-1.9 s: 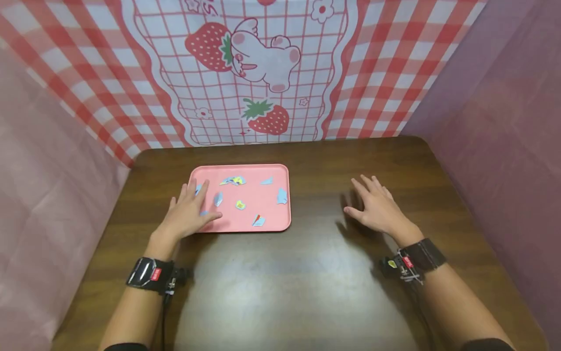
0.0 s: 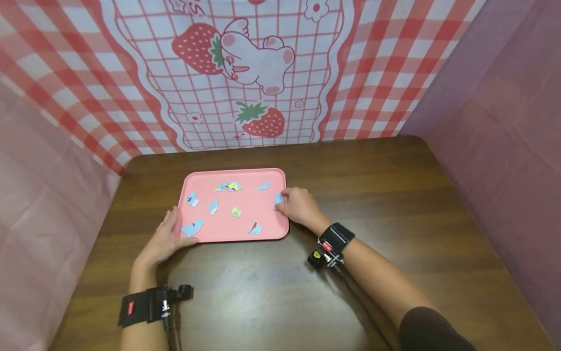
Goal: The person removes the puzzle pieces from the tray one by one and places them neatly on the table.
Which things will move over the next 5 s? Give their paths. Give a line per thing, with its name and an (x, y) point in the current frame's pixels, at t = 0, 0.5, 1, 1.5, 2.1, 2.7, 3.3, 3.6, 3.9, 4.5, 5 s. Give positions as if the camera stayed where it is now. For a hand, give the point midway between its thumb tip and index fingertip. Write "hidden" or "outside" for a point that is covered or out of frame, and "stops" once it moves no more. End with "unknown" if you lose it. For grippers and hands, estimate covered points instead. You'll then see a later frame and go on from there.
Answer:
light blue jagged puzzle piece: (279, 200) (277, 201) (277, 203) (277, 200) (288, 188) (294, 187) (299, 186) (299, 187) (304, 186) stops
right hand: (283, 200) (283, 201) (283, 202) (283, 197) (295, 183) (299, 184) (304, 183) (305, 184) (309, 183) (312, 180) (312, 180)

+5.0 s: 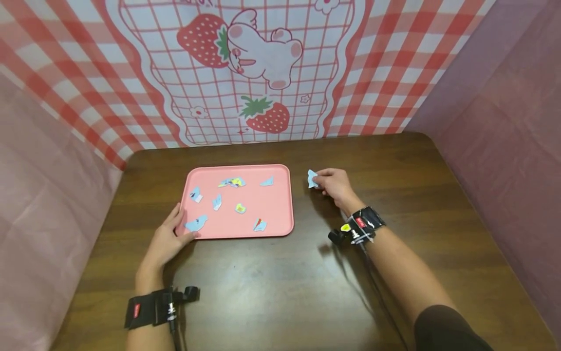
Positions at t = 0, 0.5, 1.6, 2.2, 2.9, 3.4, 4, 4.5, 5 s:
right hand: (318, 177) (314, 179) (316, 179) (317, 180) (317, 176) (307, 178) (289, 190) (281, 200) (268, 214)

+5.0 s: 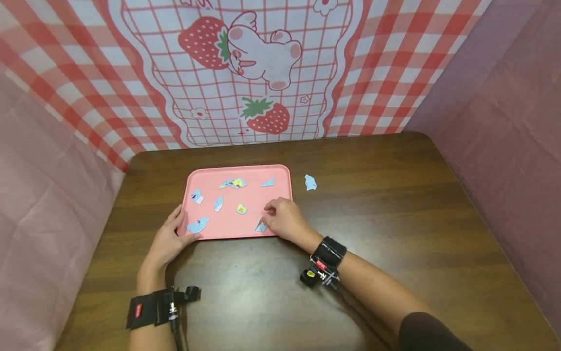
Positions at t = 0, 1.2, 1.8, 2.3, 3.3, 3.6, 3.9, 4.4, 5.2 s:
blue puzzle piece with red stripe: (260, 226) (259, 225) (257, 225) (259, 221) (273, 205) (280, 202) (285, 200) (295, 194) (318, 182)
right hand: (269, 214) (265, 225) (262, 224) (262, 219) (279, 205) (284, 201) (290, 198) (300, 194) (322, 183)

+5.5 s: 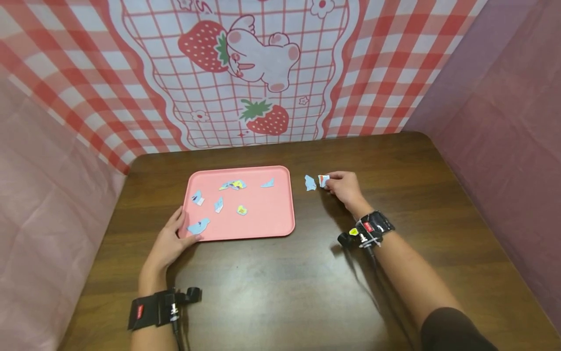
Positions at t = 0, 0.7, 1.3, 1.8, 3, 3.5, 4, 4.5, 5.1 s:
right hand: (331, 179) (335, 179) (334, 180) (329, 176) (293, 177) (279, 180) (270, 185) stops

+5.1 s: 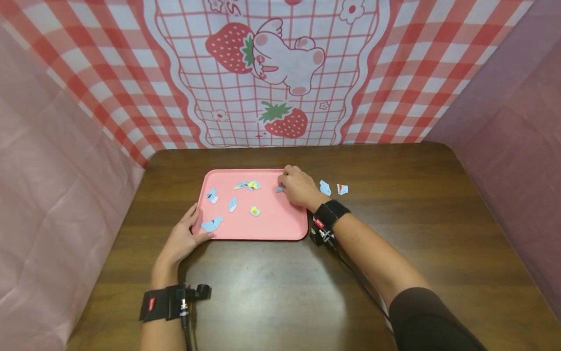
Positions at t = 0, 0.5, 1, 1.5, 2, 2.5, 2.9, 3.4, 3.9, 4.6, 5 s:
light blue triangular puzzle piece: (280, 189) (279, 185) (282, 182) (286, 183) (296, 186) (316, 183) (330, 183) (351, 182) (357, 186) stops
right hand: (287, 187) (285, 184) (287, 182) (293, 183) (304, 185) (321, 181) (336, 180) (356, 178) (365, 184) stops

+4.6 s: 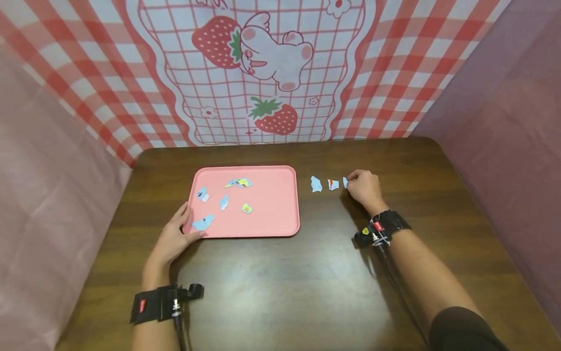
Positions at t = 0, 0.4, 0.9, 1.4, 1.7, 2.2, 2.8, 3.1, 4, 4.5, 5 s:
small yellow puzzle piece: (247, 209) (247, 209) (247, 209) (247, 209) (247, 209) (247, 209) (247, 209) (245, 206) (245, 207) (249, 204) (263, 199)
right hand: (355, 182) (355, 179) (353, 173) (320, 179) (292, 193) (261, 204) (253, 206) (250, 207) (250, 205) (255, 202) (270, 196)

